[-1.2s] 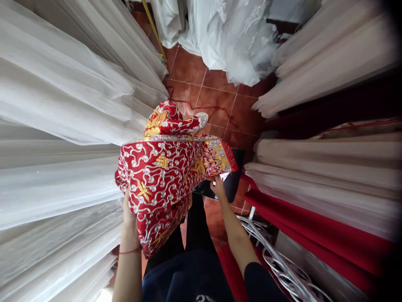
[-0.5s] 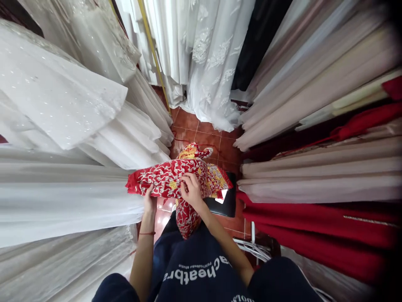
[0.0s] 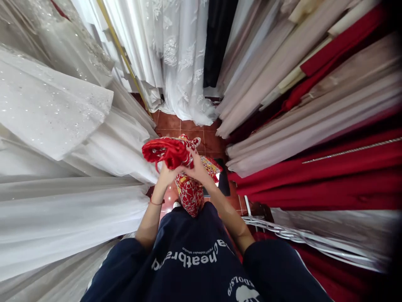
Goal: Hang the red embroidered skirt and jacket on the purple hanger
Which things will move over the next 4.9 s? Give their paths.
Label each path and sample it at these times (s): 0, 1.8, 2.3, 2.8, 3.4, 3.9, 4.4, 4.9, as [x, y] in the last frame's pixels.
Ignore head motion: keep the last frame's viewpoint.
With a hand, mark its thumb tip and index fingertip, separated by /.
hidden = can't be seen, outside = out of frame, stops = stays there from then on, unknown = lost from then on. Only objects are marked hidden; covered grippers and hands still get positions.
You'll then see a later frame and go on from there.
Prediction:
red embroidered skirt: [179, 168] outside outside outside outside outside outside outside
left hand: [184, 163]/[178, 161] outside outside/[400, 215] unknown

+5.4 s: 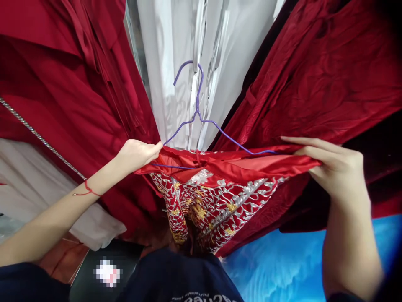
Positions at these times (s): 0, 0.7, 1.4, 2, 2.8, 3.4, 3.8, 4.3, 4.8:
red embroidered skirt: [210, 195] [177, 180] [172, 188] [175, 180] [180, 177] [182, 184] [177, 184] [176, 183] [182, 179]
purple wire hanger: [200, 138] [197, 130] [192, 133] [186, 131] [186, 131] [186, 131] [186, 131] [186, 131] [188, 127]
left hand: [157, 151]/[159, 148] [128, 121]/[134, 120] [142, 149]/[150, 154] [150, 151]/[139, 155] [147, 191]/[145, 188] [157, 189]/[159, 192] [140, 182]/[140, 183] [136, 138]/[133, 152] [139, 120]/[142, 136]
right hand: [289, 157]/[288, 161] [214, 133]/[214, 130] [170, 173]/[178, 173] [146, 182]/[152, 187] [147, 179]/[147, 188] [155, 158]/[148, 163] [237, 170]/[254, 157] [257, 155]/[254, 157] [217, 148]/[212, 151]

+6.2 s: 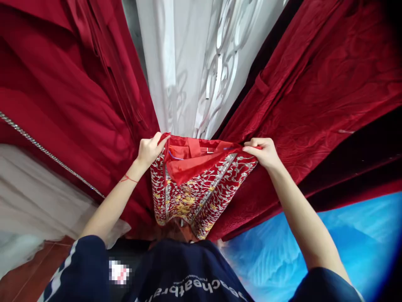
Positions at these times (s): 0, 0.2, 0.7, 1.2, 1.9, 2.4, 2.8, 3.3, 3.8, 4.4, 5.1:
red embroidered skirt: [198, 183] [196, 181] [192, 188] [186, 184] [205, 167] [206, 179] [197, 181] [200, 182] [201, 180] [178, 187] [195, 179]
purple wire hanger: [179, 158] [171, 163] [204, 179] [194, 166] [217, 101] [203, 117] [209, 125] [214, 122] stops
left hand: [167, 136]/[162, 139] [164, 138]/[161, 144] [166, 151]/[164, 155] [137, 145]/[133, 149] [166, 126]/[153, 119] [158, 135]/[151, 137] [146, 129]/[145, 133] [153, 147]/[146, 135] [150, 166]/[135, 147] [145, 167]/[134, 150] [151, 167]/[139, 152]
right hand: [241, 146]/[261, 151] [239, 163]/[263, 165] [221, 185]/[227, 186] [233, 147]/[235, 156] [257, 19]/[256, 58] [244, 97]/[247, 94] [236, 156]/[244, 145] [188, 149]/[185, 146] unknown

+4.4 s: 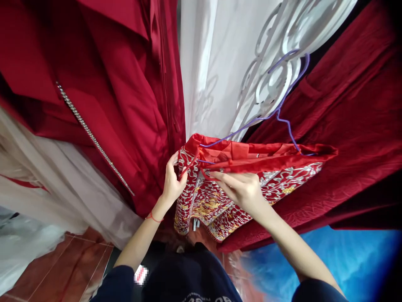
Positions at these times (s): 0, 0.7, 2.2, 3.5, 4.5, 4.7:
red embroidered skirt: [226, 191] [236, 184] [220, 190] [237, 180] [242, 184] [242, 185]
left hand: [185, 168]/[177, 152] [189, 169]/[181, 154] [197, 180]/[194, 179] [217, 146]/[200, 128] [208, 148]/[206, 147] [208, 147]/[207, 145]
right hand: [223, 177]/[214, 173] [197, 170]/[204, 171] [210, 169]/[203, 168] [229, 129]/[233, 134] [196, 175]/[194, 175] [197, 178]/[196, 185]

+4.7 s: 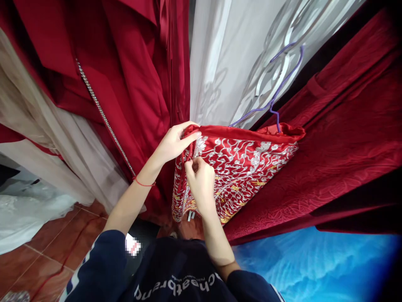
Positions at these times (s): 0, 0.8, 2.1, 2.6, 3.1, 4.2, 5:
red embroidered skirt: [229, 169] [233, 170] [228, 165] [234, 168] [230, 170] [222, 166] [232, 163]
left hand: [202, 131]/[202, 130] [193, 166]/[190, 163] [193, 114]/[192, 116] [185, 117]/[185, 119] [179, 128]/[181, 132] [167, 114]/[176, 128] [179, 120]/[177, 119]
right hand: [190, 160]/[189, 167] [193, 149]/[191, 155] [305, 142]/[299, 141] [311, 144]/[301, 149] [317, 164]/[312, 162] [285, 165]/[299, 159] unknown

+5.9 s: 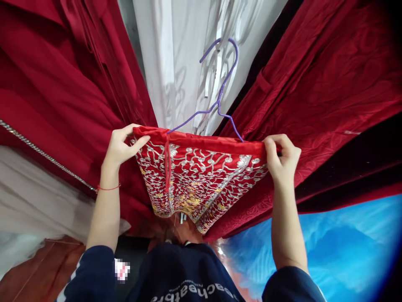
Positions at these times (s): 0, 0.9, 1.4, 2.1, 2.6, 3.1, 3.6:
red embroidered skirt: [198, 174] [195, 174] [206, 171] [204, 169] [198, 171] [184, 177] [189, 174]
left hand: [150, 135]/[146, 131] [146, 124]/[146, 128] [167, 154]/[161, 149] [165, 148]/[166, 151] [167, 155]/[166, 153] [156, 160]/[160, 165] [165, 177]/[161, 186]
right hand: [264, 139]/[262, 145] [247, 144]/[248, 140] [183, 163]/[182, 163] [174, 159]/[169, 163] [158, 194]/[160, 201] [176, 161]/[170, 159] [159, 163]/[169, 173]

